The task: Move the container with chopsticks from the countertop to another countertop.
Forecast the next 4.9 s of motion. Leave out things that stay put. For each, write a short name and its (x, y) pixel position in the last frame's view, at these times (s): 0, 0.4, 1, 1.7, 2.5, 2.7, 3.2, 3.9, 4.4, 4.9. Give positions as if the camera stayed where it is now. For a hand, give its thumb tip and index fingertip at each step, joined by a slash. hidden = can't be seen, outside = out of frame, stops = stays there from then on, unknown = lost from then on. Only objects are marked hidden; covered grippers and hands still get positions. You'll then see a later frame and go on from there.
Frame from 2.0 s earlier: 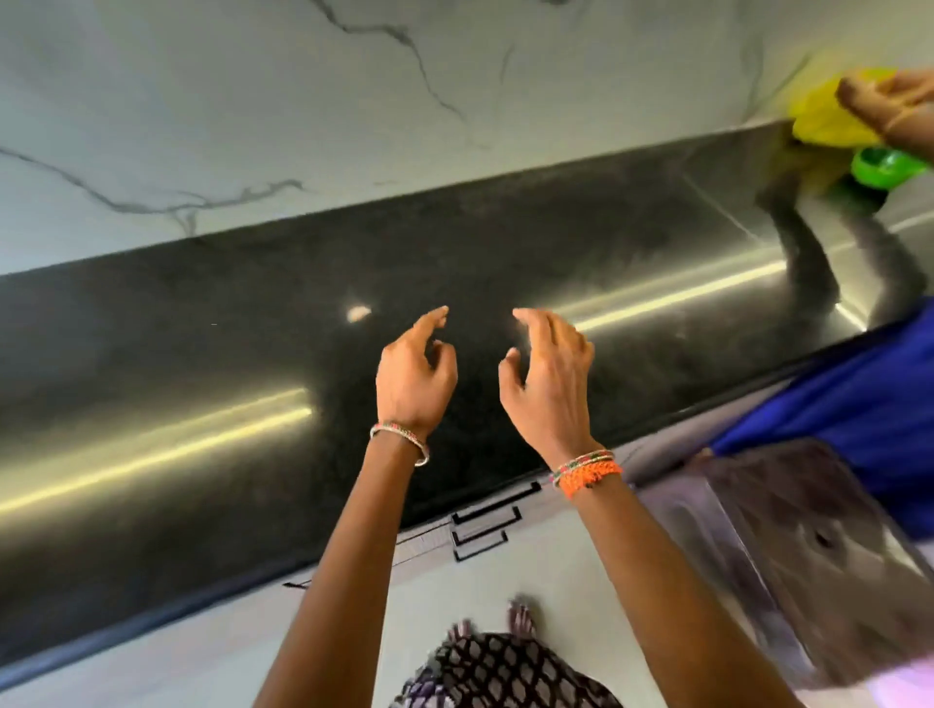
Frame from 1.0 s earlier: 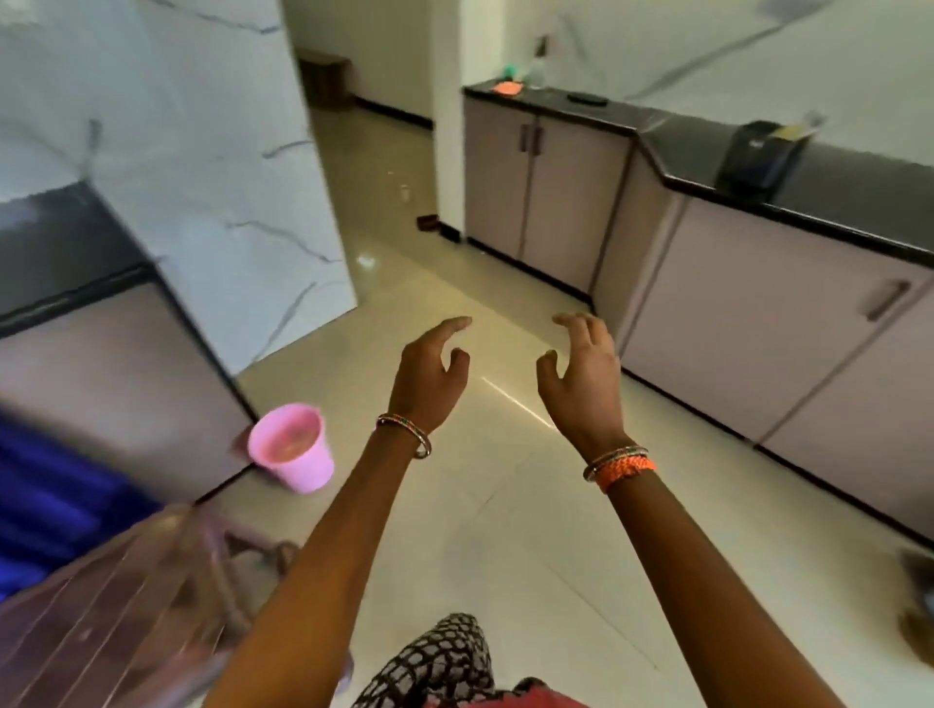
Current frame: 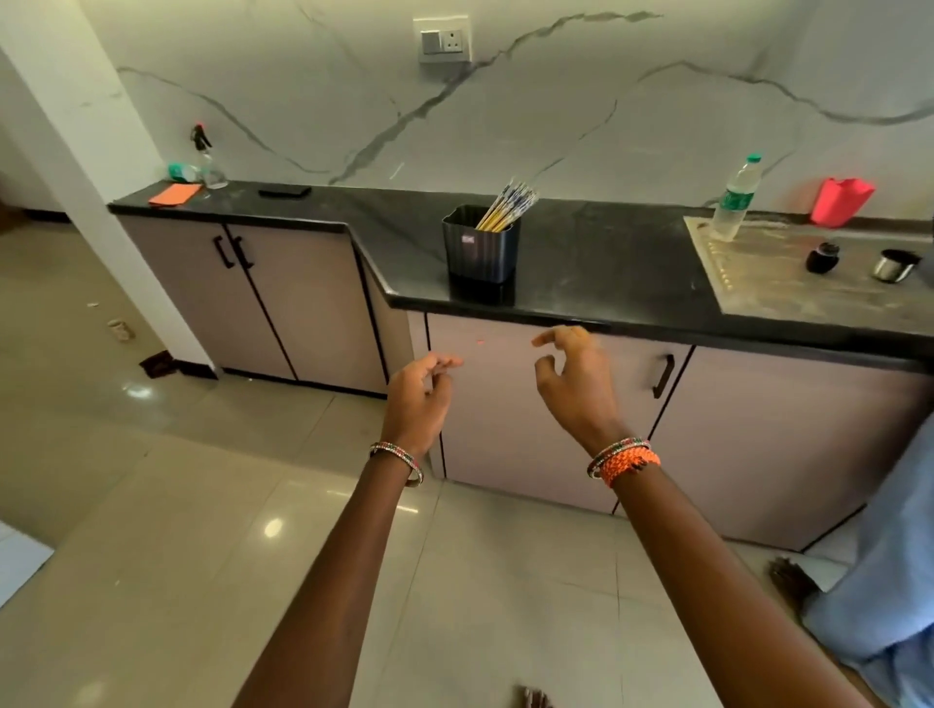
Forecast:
black chopstick container: (480, 245) (480, 245) (480, 245) (464, 236) (294, 436) (294, 634) outside hidden hidden hidden
left hand: (444, 365)/(454, 355) (460, 294)/(471, 292) (425, 218)/(432, 219) (424, 221)/(448, 210) (249, 501)/(253, 458) outside/(287, 682) outside unknown
right hand: (542, 357)/(532, 338) (531, 283)/(522, 278) (518, 223)/(520, 227) (486, 215)/(472, 215) (282, 337)/(262, 390) (198, 556)/(225, 585) unknown

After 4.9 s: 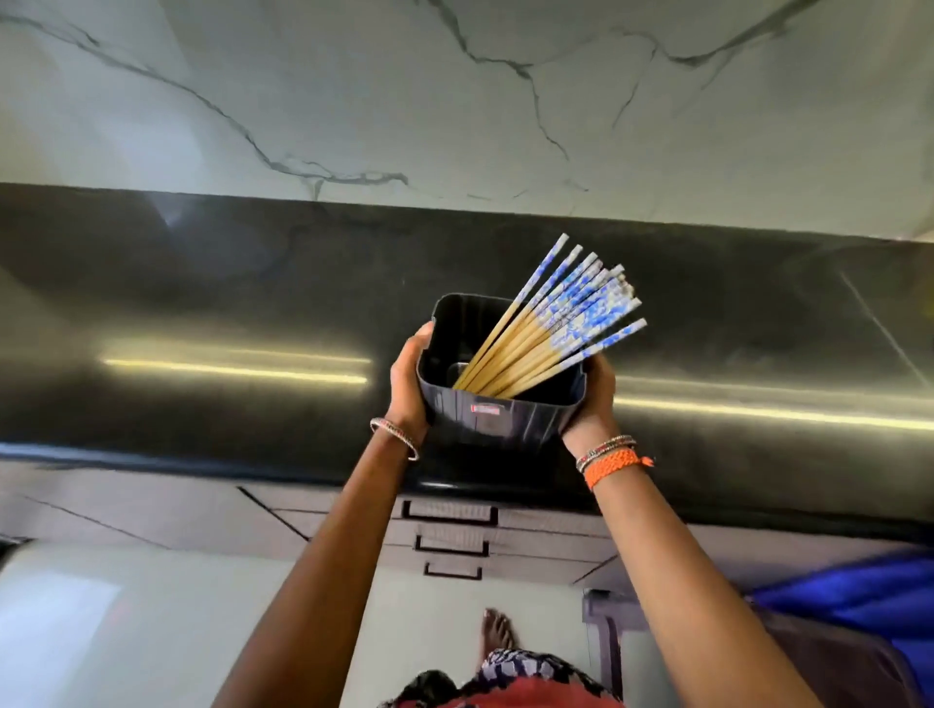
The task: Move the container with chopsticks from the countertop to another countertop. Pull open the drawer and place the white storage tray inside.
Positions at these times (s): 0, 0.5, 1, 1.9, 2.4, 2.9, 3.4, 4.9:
black chopstick container: (499, 382) (473, 315) (473, 323) stops
kitchen drawer: (450, 508) (450, 508) (450, 508) (449, 523) (446, 540) outside outside (466, 585)
white slotted storage tray: hidden hidden hidden hidden hidden (388, 607) (388, 607) outside
left hand: (428, 332)/(460, 336) (410, 286)/(432, 284) (381, 344)/(400, 330) (436, 527)/(450, 514) (421, 616)/(438, 604) outside outside outside
right hand: (571, 338)/(543, 329) (527, 272)/(510, 267) (555, 343)/(547, 333) (457, 534)/(449, 522) (453, 635)/(441, 610) outside outside outside

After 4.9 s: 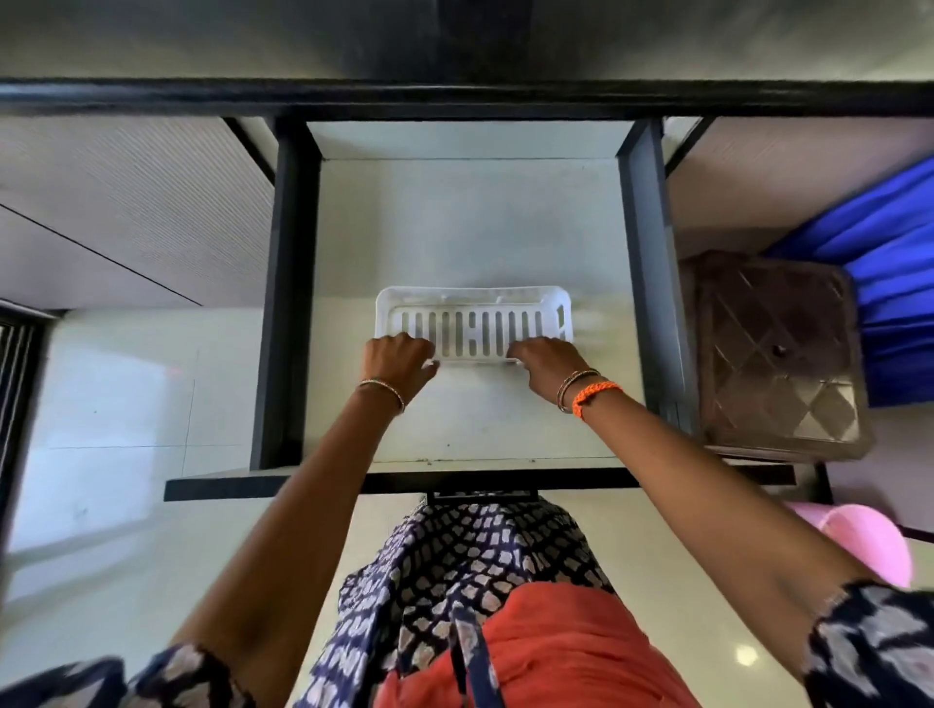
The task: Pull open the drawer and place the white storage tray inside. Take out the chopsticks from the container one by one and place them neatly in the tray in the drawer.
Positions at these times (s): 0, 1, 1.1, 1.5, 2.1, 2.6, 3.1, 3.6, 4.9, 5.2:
blue-patterned wooden chopstick pair: hidden hidden hidden hidden outside outside (513, 307) (475, 345) (463, 362) (463, 362)
left hand: (434, 359)/(425, 358) (405, 1)/(426, 5) outside outside outside outside (396, 304)/(365, 282) (375, 337)/(379, 324) (368, 307)/(367, 304) outside
right hand: (540, 365)/(508, 352) outside outside outside outside outside (581, 274)/(586, 280) (529, 322)/(529, 320) (524, 314)/(499, 312) outside

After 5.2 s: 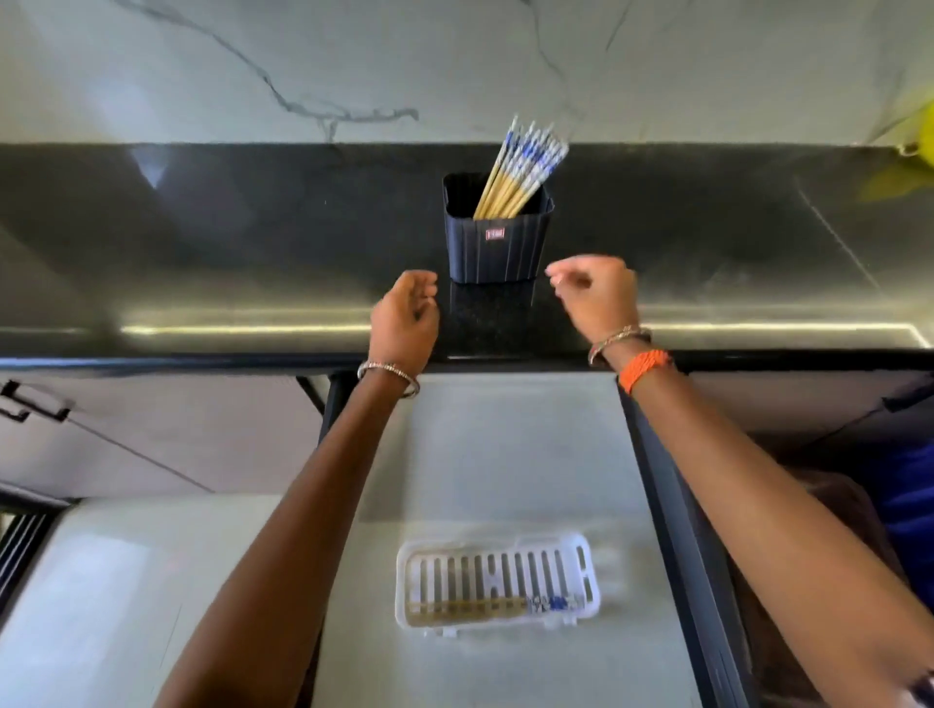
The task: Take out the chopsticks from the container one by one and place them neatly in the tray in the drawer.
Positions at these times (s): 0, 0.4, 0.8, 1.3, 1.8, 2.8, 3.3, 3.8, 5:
blue-patterned wooden chopstick pair: hidden hidden (530, 198) (632, 191) (518, 521) (499, 565) (489, 584) (488, 577) (489, 589)
left hand: (425, 303)/(433, 281) (466, 221)/(469, 218) (465, 222)/(465, 219) (425, 293)/(434, 277) (386, 552)/(396, 540) (398, 566)/(398, 558) (395, 565)/(396, 563) (396, 570)/(398, 568) (433, 288)/(433, 275)
right hand: (562, 279)/(547, 275) (554, 149)/(559, 163) (565, 149)/(567, 151) (731, 192)/(734, 180) (604, 522)/(596, 511) (569, 556)/(556, 550) (542, 570)/(527, 565) (549, 576)/(530, 575) (569, 228)/(560, 231)

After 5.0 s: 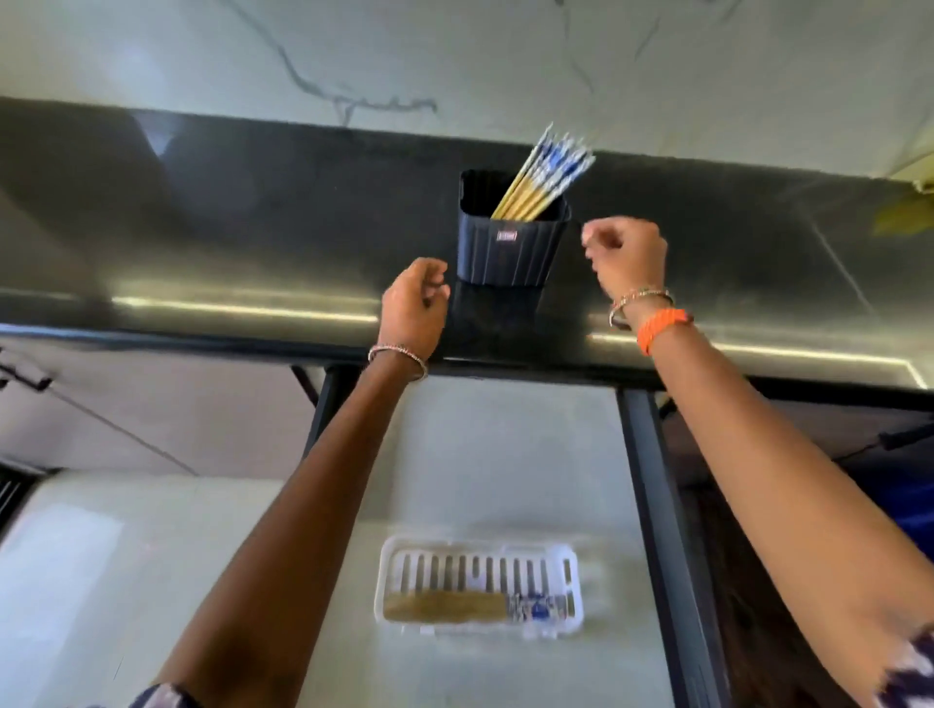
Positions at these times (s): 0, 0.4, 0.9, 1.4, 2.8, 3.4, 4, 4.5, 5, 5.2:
blue-patterned wooden chopstick pair: hidden (549, 188) (586, 173) (532, 428) (475, 581) (470, 590) (481, 574) hidden hidden hidden
blue-patterned wooden chopstick pair: hidden hidden hidden hidden hidden hidden hidden (543, 202) (587, 179) (630, 164)
left hand: (442, 288)/(443, 274) (473, 226)/(483, 213) (473, 237)/(478, 197) (386, 442)/(387, 443) (379, 581)/(378, 564) (384, 580)/(381, 565) (462, 259)/(462, 230) (483, 223)/(482, 209) (481, 227)/(473, 185) (457, 264)/(450, 232)
right hand: (588, 238)/(578, 240) (571, 157)/(575, 171) (627, 135)/(631, 141) (611, 428)/(608, 425) (563, 589)/(539, 561) (545, 590)/(504, 570) (585, 229)/(573, 224) (568, 163)/(569, 172) (639, 124)/(636, 135) (725, 128)/(717, 133)

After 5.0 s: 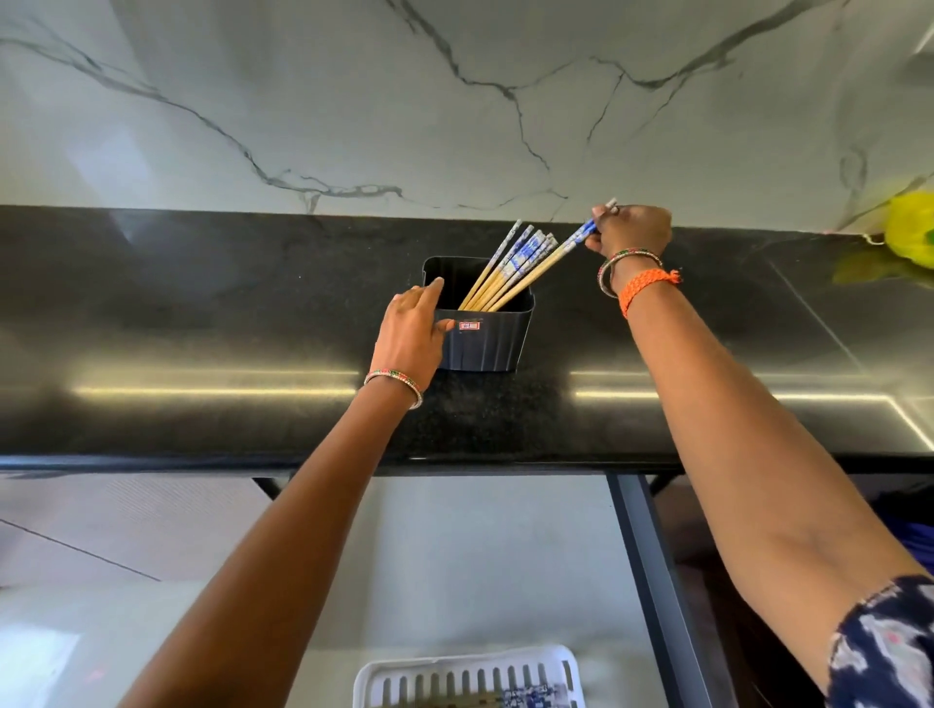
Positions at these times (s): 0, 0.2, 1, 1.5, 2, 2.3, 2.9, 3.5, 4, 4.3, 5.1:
blue-patterned wooden chopstick pair: (550, 260) (589, 252) (475, 684) (450, 672) (455, 673) (456, 676) (456, 676) (456, 676) (456, 676) (456, 676) hidden
blue-patterned wooden chopstick pair: hidden hidden hidden hidden hidden hidden (514, 275) (535, 261) (634, 327) (508, 629) (450, 677)
left hand: (444, 320)/(433, 278) (420, 362)/(412, 329) outside/(354, 707) outside outside/(348, 687) (387, 542)/(390, 523) (429, 329)/(445, 294) (434, 344)/(432, 278) (384, 476)/(384, 410) (369, 649)/(361, 592) outside/(358, 680)
right hand: (594, 210)/(593, 220) (678, 219)/(671, 226) (554, 692)/(558, 707) (520, 680)/(523, 677) (520, 699)/(516, 692) (529, 542)/(522, 539) (538, 245)/(539, 247) (569, 222)/(569, 227) (727, 292)/(734, 293) (580, 591)/(573, 599) (525, 669)/(537, 652)

